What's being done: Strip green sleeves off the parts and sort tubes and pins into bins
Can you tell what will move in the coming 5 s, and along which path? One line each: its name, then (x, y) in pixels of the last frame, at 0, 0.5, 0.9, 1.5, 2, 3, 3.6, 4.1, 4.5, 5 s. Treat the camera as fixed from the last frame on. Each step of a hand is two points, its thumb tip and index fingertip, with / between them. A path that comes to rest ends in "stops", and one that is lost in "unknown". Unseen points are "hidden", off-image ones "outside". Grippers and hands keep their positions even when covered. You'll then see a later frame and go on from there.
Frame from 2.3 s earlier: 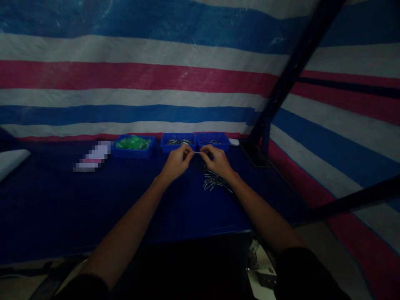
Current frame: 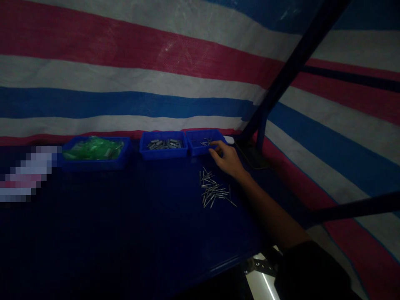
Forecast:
thin metal pin: hidden hidden hidden hidden hidden (193, 166) (193, 166) (194, 166) (212, 133) hidden
right hand: (210, 150)/(209, 145) (203, 174)/(195, 174) (197, 169)/(197, 172) (191, 165)/(189, 167) (214, 141)/(216, 133) (198, 170)/(198, 171) (203, 160)/(206, 164) (198, 168)/(198, 168) (217, 138)/(221, 136) (201, 166)/(200, 164)

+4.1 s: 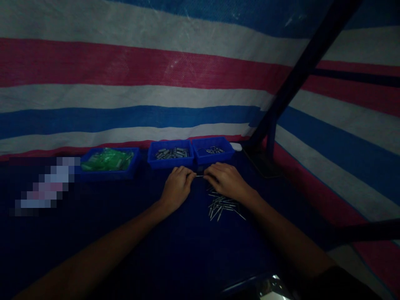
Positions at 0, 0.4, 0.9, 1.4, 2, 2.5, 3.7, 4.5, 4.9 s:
thin metal pin: (199, 176) (217, 142) hidden hidden hidden hidden hidden hidden hidden
thin metal pin: hidden hidden (204, 175) (211, 152) hidden hidden hidden hidden hidden
thin metal pin: hidden hidden hidden hidden hidden hidden (183, 204) (183, 187) (200, 166)
thin metal pin: hidden hidden hidden hidden hidden (186, 213) (186, 213) (186, 213) (186, 205)
left hand: (193, 173)/(193, 179) (201, 182)/(208, 176) (201, 176)/(202, 177) (202, 175)/(203, 174) (198, 185)/(201, 183) (185, 191)/(187, 191) (177, 203)/(178, 202) (178, 189)/(180, 186) (181, 201)/(181, 194)
right hand: (204, 178)/(204, 178) (222, 147)/(227, 145) (207, 176)/(206, 174) (214, 156)/(215, 160) (205, 168)/(205, 167) (207, 189)/(206, 189) (206, 166)/(206, 161) (188, 189)/(188, 189) (207, 168)/(206, 172)

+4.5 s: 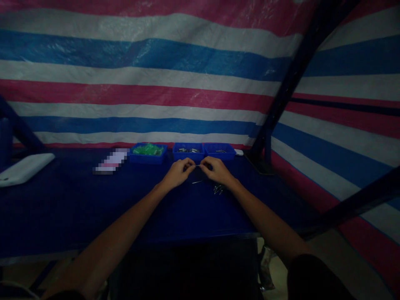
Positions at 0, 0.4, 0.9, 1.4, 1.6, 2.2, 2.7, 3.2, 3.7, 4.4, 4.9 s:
pile of metal pins: (219, 189) (219, 189) (219, 189) (219, 189) (219, 189) (214, 182) (196, 182) stops
thin metal pin: (198, 166) (210, 150) hidden hidden hidden hidden hidden hidden hidden hidden hidden
thin metal pin: (197, 182) (198, 179) (197, 172) (196, 163) (219, 142) hidden hidden hidden hidden hidden hidden
left hand: (194, 166)/(195, 167) (195, 179)/(195, 176) (193, 169)/(191, 173) (191, 162)/(192, 169) (199, 173)/(200, 176) (201, 175)/(202, 175) (189, 173)/(192, 171) (184, 173)/(185, 174) (187, 162)/(188, 166) (191, 160)/(189, 169) (190, 158)/(190, 163)
right hand: (201, 167)/(200, 168) (214, 151)/(214, 155) (212, 158)/(212, 155) (201, 162)/(201, 164) (219, 141)/(219, 140) (205, 189)/(205, 163) (195, 177)/(193, 159) (198, 168)/(194, 170) (198, 172)/(197, 169) (201, 166)/(200, 168) (202, 162)/(202, 163)

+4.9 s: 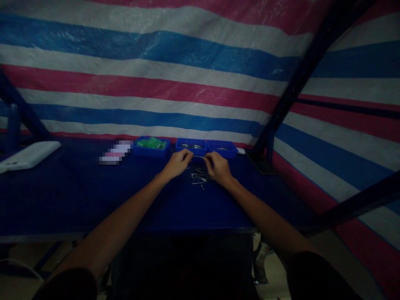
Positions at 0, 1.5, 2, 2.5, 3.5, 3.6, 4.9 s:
thin metal pin: hidden hidden (194, 166) (204, 151) hidden hidden hidden
left hand: (193, 154)/(192, 159) (186, 175)/(188, 173) (188, 164)/(191, 166) (192, 168)/(193, 165) (193, 159)/(193, 166) (192, 162)/(194, 166) (194, 167)/(196, 165)
right hand: (205, 158)/(204, 159) (228, 146)/(230, 143) (196, 169)/(195, 164) (209, 154)/(207, 154) (201, 162)/(201, 166) (206, 157)/(206, 162) (223, 146)/(220, 148)

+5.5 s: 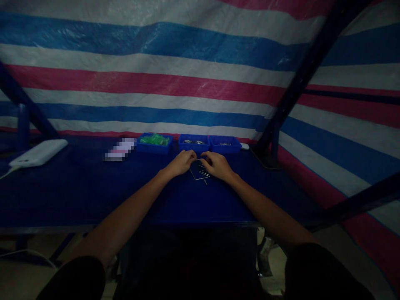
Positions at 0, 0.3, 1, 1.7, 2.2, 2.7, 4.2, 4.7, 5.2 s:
thin metal pin: hidden hidden (199, 168) (199, 157) hidden hidden hidden hidden hidden
left hand: (194, 158)/(196, 161) (194, 156)/(197, 156) (196, 166)/(196, 168) (195, 154)/(196, 160) (201, 167)/(199, 167) (199, 154)/(196, 165) (196, 152)/(193, 165) (200, 175)/(202, 174) (196, 162)/(198, 163)
right hand: (201, 160)/(200, 157) (203, 160)/(201, 157) (221, 145)/(222, 145) (204, 157)/(204, 160) (229, 143)/(230, 140) (201, 161)/(200, 159) (202, 159)/(202, 162) (233, 139)/(236, 138) (203, 158)/(202, 157)

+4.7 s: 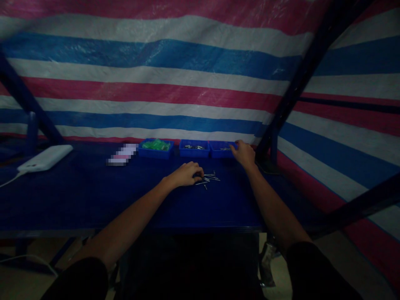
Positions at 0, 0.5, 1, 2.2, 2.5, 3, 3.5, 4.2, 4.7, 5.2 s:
thin metal pin: hidden (202, 165) (209, 152) hidden hidden hidden hidden hidden hidden hidden
thin metal pin: hidden hidden hidden hidden (197, 178) (197, 165) (229, 138) hidden hidden hidden
thin metal pin: hidden hidden hidden hidden hidden hidden hidden (199, 164) (201, 164) (237, 129)
left hand: (201, 179)/(203, 178) (197, 166)/(199, 167) (199, 163)/(199, 167) (198, 178)/(193, 176) (193, 178)/(193, 180) (196, 161)/(196, 159) (202, 173)/(202, 170) (195, 163)/(198, 165) (198, 161)/(199, 161) (208, 181)/(207, 175)
right hand: (233, 144)/(236, 143) (204, 162)/(202, 162) (215, 153)/(213, 159) (218, 150)/(216, 150) (231, 142)/(232, 141) (200, 167)/(199, 168) (232, 141)/(227, 140) (203, 167)/(202, 168) (204, 164)/(203, 164) (239, 133)/(239, 131)

